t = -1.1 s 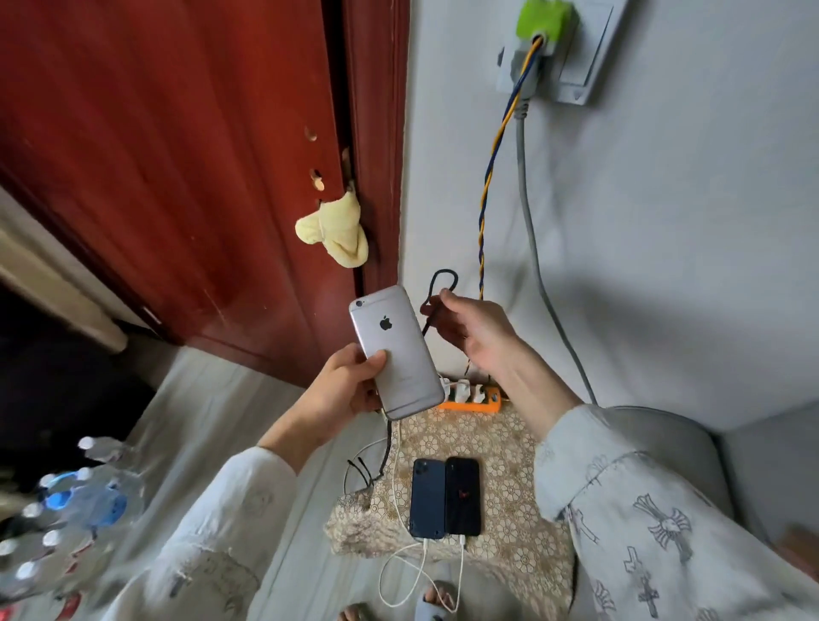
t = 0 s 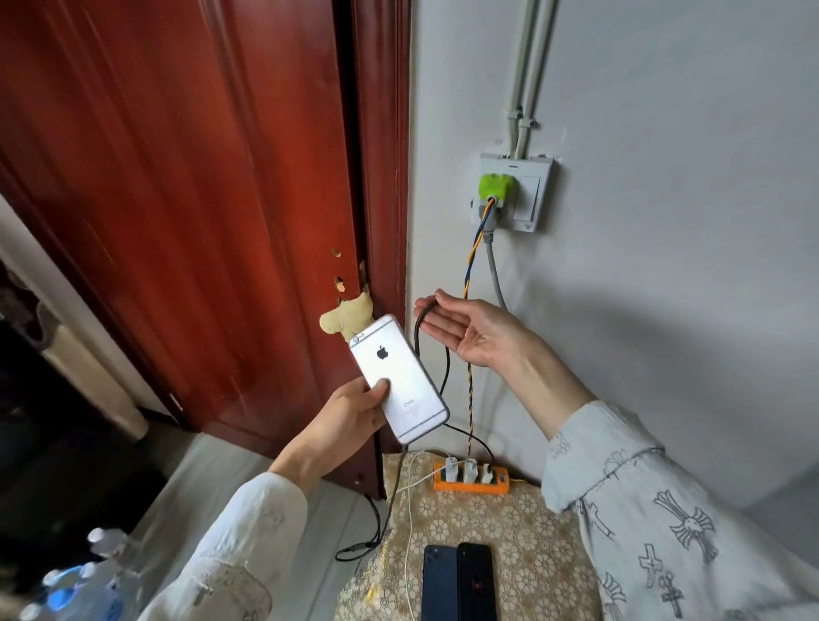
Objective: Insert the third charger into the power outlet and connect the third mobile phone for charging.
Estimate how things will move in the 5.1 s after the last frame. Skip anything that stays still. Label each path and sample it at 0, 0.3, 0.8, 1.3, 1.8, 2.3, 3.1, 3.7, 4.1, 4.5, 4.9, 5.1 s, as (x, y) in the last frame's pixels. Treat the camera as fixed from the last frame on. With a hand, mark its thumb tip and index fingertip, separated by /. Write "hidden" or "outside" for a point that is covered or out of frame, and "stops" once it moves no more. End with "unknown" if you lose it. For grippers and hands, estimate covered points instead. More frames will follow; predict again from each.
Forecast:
silver iPhone: (398, 379) (392, 350) (341, 285) (330, 381) (401, 411) (399, 399) (323, 396) (280, 405) (311, 435) (313, 422) stops
black multi-head charging cable: (420, 320) (439, 318) (358, 417) (393, 436) (411, 496) (417, 520) (438, 450) (485, 498) (509, 490) (484, 513) (477, 533) (480, 538)
left hand: (388, 383)/(406, 376) (385, 353)/(394, 350) (339, 295)/(341, 286) (323, 390)/(338, 381) (388, 414)/(392, 413) (388, 399)/(381, 407) (317, 401)/(318, 399) (282, 410)/(278, 410) (310, 434)/(307, 435) (309, 424)/(311, 424) (303, 420)/(308, 418) (302, 421)/(305, 420)
right hand: (430, 296)/(425, 303) (439, 345)/(426, 344) (367, 438)/(385, 400) (418, 362)/(407, 366) (436, 343)/(433, 346) (432, 400)/(419, 405) (471, 466)/(474, 461) (506, 458)/(498, 448) (488, 429)/(466, 438) (454, 443)/(441, 449) (436, 472)/(424, 451) (438, 465)/(432, 455)

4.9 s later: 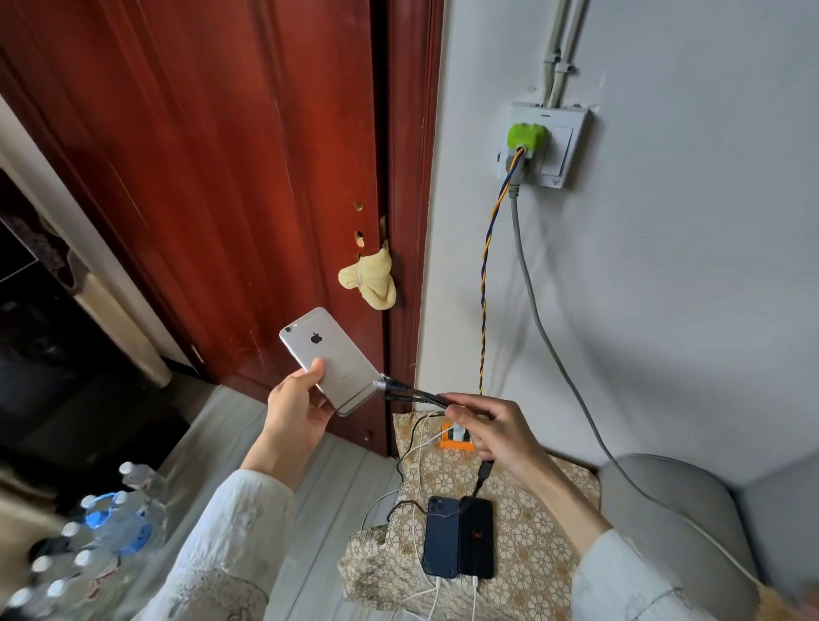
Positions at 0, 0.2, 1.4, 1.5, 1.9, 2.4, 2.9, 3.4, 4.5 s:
silver iPhone: (331, 361) (331, 361) (319, 348) (323, 365) (345, 383) (354, 348) (359, 350) (362, 347) (510, 513)
black multi-head charging cable: (485, 469) (487, 476) (484, 479) (500, 498) (474, 479) (456, 479) (451, 481) (452, 485) (515, 604)
left hand: (322, 363)/(326, 361) (322, 363)/(324, 362) (316, 353)/(318, 348) (320, 369)/(322, 365) (340, 386)/(342, 383) (351, 351)/(354, 347) (355, 354)/(359, 349) (356, 353)/(349, 360) (495, 504)/(493, 511)
right hand: (448, 412)/(438, 394) (450, 409)/(445, 399) (442, 413)/(450, 431) (453, 433)/(455, 455) (446, 433)/(457, 448) (427, 394)/(403, 390) (424, 402)/(408, 428) (420, 405)/(409, 435) (526, 536)/(520, 525)

